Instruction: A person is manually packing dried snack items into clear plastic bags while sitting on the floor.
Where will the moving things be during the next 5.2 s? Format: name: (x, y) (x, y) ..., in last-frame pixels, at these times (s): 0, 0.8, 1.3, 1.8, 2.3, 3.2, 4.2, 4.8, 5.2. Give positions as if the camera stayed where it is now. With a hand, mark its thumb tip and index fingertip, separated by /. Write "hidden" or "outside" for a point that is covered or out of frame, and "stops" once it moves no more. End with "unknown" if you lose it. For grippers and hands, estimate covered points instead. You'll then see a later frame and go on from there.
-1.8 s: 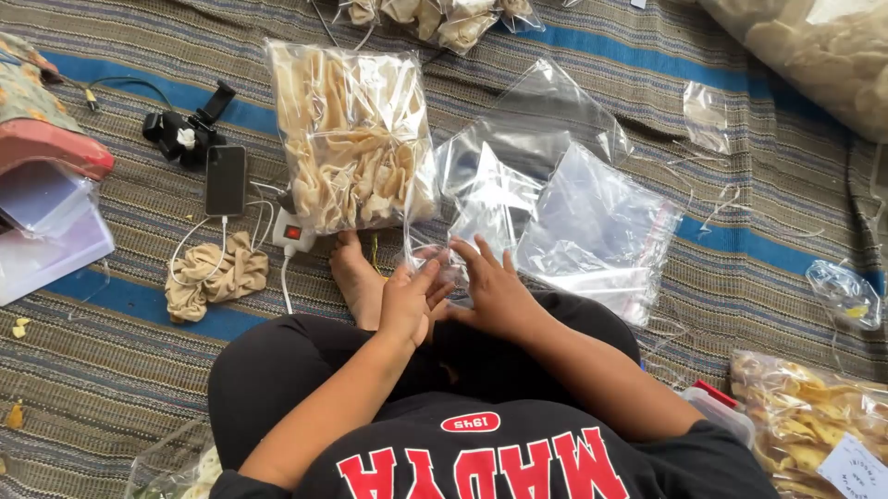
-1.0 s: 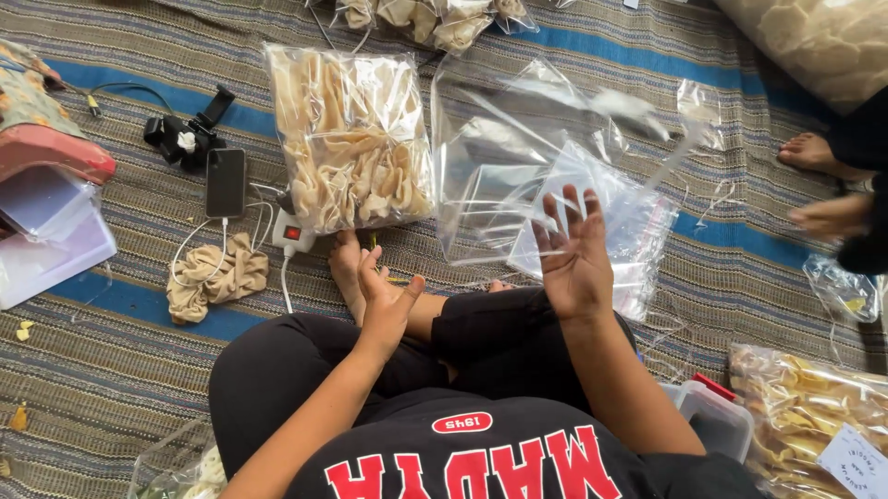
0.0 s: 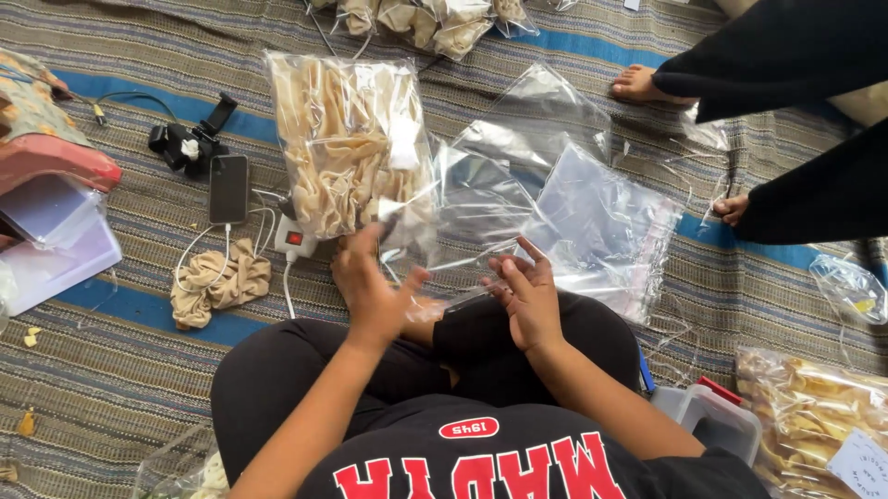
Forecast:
large clear plastic bag: (465, 229) (438, 304) (469, 319) (504, 272) (608, 188) (531, 198) (596, 210) (480, 191) (454, 191)
large bag filled with crackers: (351, 143) (351, 143) (351, 143) (351, 143) (351, 143) (320, 135) (286, 177) stops
left hand: (426, 270)/(374, 225) (393, 246)/(389, 247) (491, 319)/(504, 307) (432, 292)/(439, 268) (397, 273)/(390, 239) (273, 185)/(242, 151) (243, 271)/(191, 235) (420, 244)/(410, 223) (436, 256)/(431, 237)
right hand: (508, 262)/(520, 241) (482, 300)/(536, 248) (530, 316)/(520, 285) (558, 291)/(568, 278) (642, 248)/(727, 220) (566, 240)/(614, 206) (615, 278)/(599, 267) (521, 217)/(499, 182) (523, 216)/(494, 197)

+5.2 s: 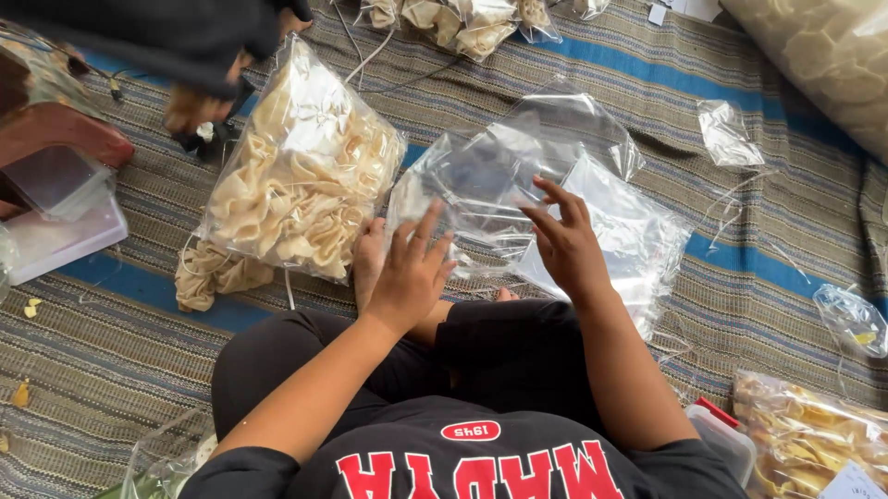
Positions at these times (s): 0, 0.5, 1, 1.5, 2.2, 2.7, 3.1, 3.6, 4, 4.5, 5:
large clear plastic bag: (475, 194) (494, 162) (465, 188) (472, 208) (467, 202) stops
left hand: (450, 258)/(446, 238) (460, 212)/(489, 184) (412, 271)/(451, 254) (448, 302)/(446, 268) (445, 299)/(443, 260) (445, 300)/(442, 257) stops
right hand: (539, 224)/(513, 203) (553, 209)/(575, 177) (510, 291)/(520, 268) (501, 282)/(507, 248) (475, 112)/(492, 96) (494, 184)/(510, 153) (480, 174)/(492, 156) (481, 203)/(491, 183) (469, 190)/(473, 167) (477, 184)/(480, 167) (485, 110)/(502, 93)

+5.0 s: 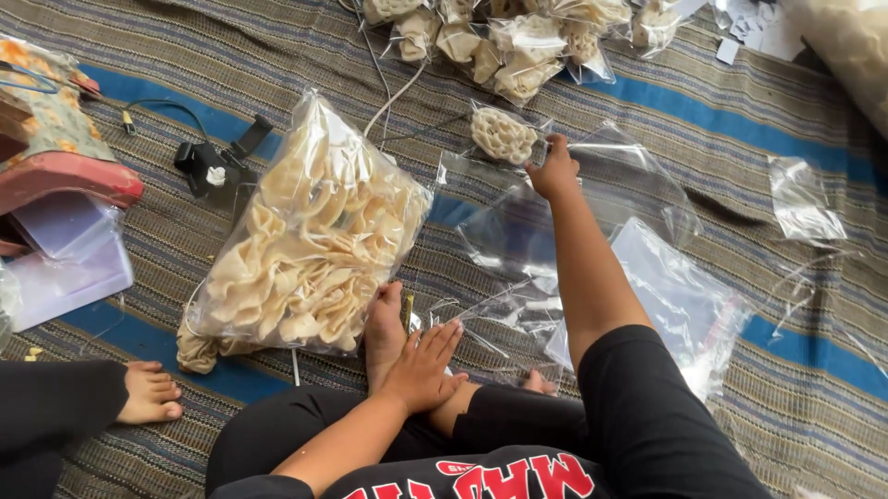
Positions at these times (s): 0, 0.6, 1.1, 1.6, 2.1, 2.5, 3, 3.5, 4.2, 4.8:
small packet of lattice crackers: (502, 134) (526, 208) (521, 307) stops
small packet of lattice crackers: (527, 62) (527, 62) (531, 58) (475, 235) (459, 258) stops
small packet of lattice crackers: hidden (591, 39) (591, 39) (591, 39) (592, 63) (608, 82) (558, 280) stops
small packet of yellowish curled crackers: hidden hidden hidden (527, 72) (527, 72) (527, 72) (522, 100) (577, 224) stops
small packet of lattice crackers: hidden hidden hidden hidden hidden hidden hidden hidden (559, 71) (543, 88)
right hand: (525, 163)/(544, 144) (577, 173)/(582, 154) (488, 107)/(501, 80) (511, 187)/(522, 178) (571, 108)/(586, 87) (593, 133)/(602, 122) (533, 132)/(539, 91) (512, 97)/(510, 80) (561, 143)/(572, 127) (524, 133)/(534, 115)

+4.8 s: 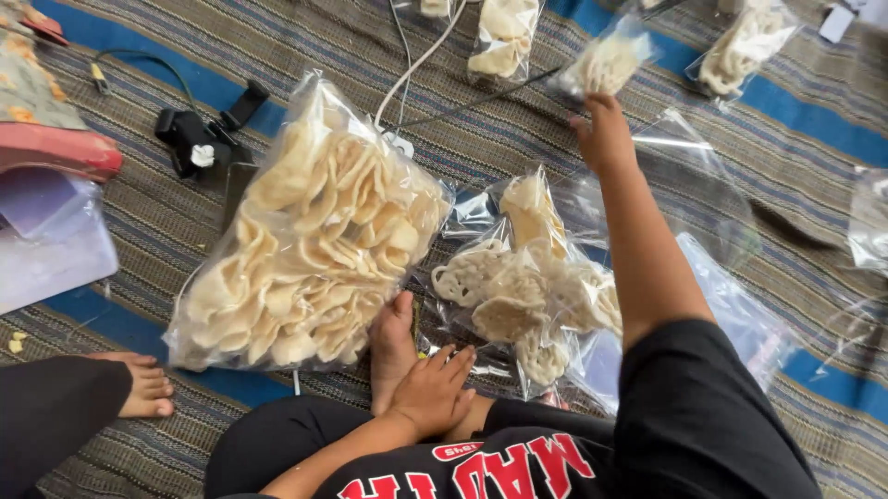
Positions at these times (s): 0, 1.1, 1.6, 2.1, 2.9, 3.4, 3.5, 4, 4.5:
large clear plastic bag: (499, 291) (534, 457) (462, 343) (469, 342) (619, 414) (643, 489) (643, 495) (706, 436) (656, 456)
small packet of lattice crackers: (606, 62) outside (687, 440) outside (576, 459) (680, 431) (678, 431) (750, 422) (723, 463)
left hand: (474, 390)/(474, 352) outside (475, 468)/(502, 463) (496, 406)/(531, 387) outside outside outside outside/(526, 430) outside
right hand: (573, 117)/(587, 94) outside (702, 479)/(735, 460) outside (564, 471)/(586, 476) (648, 457)/(679, 453) (659, 464)/(703, 463) (726, 472)/(754, 455) (693, 485)/(766, 496)

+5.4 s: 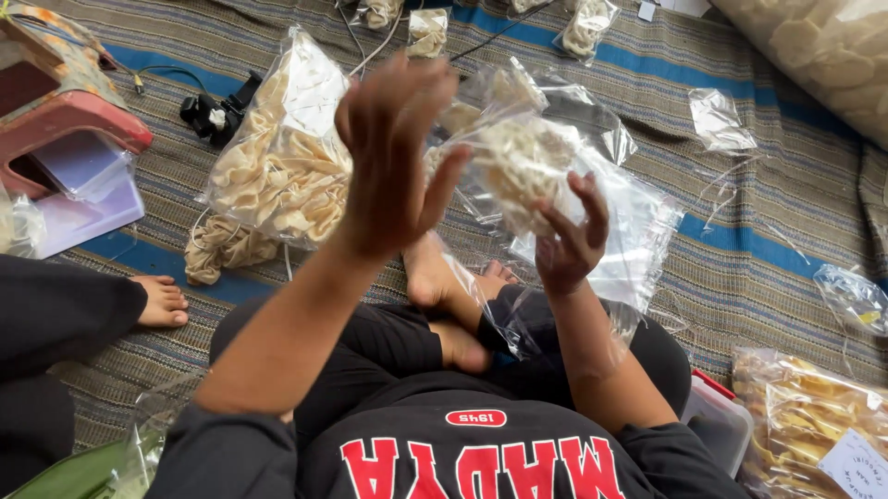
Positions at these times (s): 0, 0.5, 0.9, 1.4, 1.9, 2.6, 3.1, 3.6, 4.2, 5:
large clear plastic bag: (534, 215) (501, 228) (524, 195) (530, 208) (519, 226) (475, 211) (473, 227) stops
small packet of lattice crackers: (524, 166) (486, 192) (545, 158) (555, 140) (571, 137) (493, 156) (502, 175) (495, 178) (500, 179) (498, 164)
left hand: (465, 148)/(446, 98) (437, 63)/(434, 52) (472, 295)/(435, 259) (525, 338)/(527, 303) (519, 327)/(522, 316) (452, 260)/(444, 274) (453, 264)/(448, 264) (447, 256)/(441, 262) (446, 248)/(445, 256) (423, 239)/(435, 241)
right hand: (539, 214)/(544, 205) (518, 237)/(531, 216) (551, 196)/(584, 178) (562, 185)/(600, 166) (567, 174)/(586, 168) (481, 169)/(497, 162) (502, 199)/(512, 194) (484, 202)/(511, 199) (465, 249)/(476, 221) (549, 199)/(544, 192)

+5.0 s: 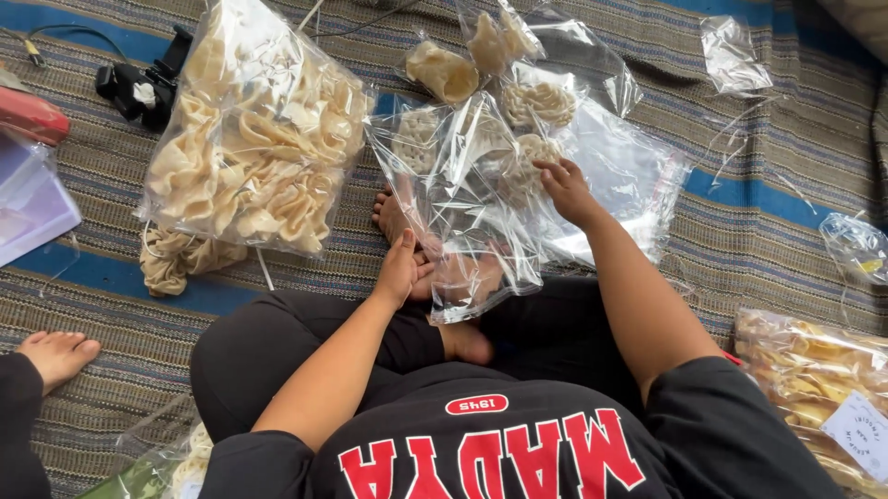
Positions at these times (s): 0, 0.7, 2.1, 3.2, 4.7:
large clear plastic bag: (458, 205) (473, 200) (490, 192) (463, 173) (476, 172)
small packet of lattice crackers: (527, 169) (486, 236) (540, 283) (475, 137) (501, 118)
left hand: (408, 227)/(422, 224) (481, 227)/(446, 182) (468, 241)/(516, 213) (491, 267)/(529, 240) (441, 266)/(476, 256)
right hand: (545, 168)/(538, 159) (518, 246)/(541, 177) (562, 278)/(571, 254) (466, 158)/(496, 159) (510, 147)/(515, 160)

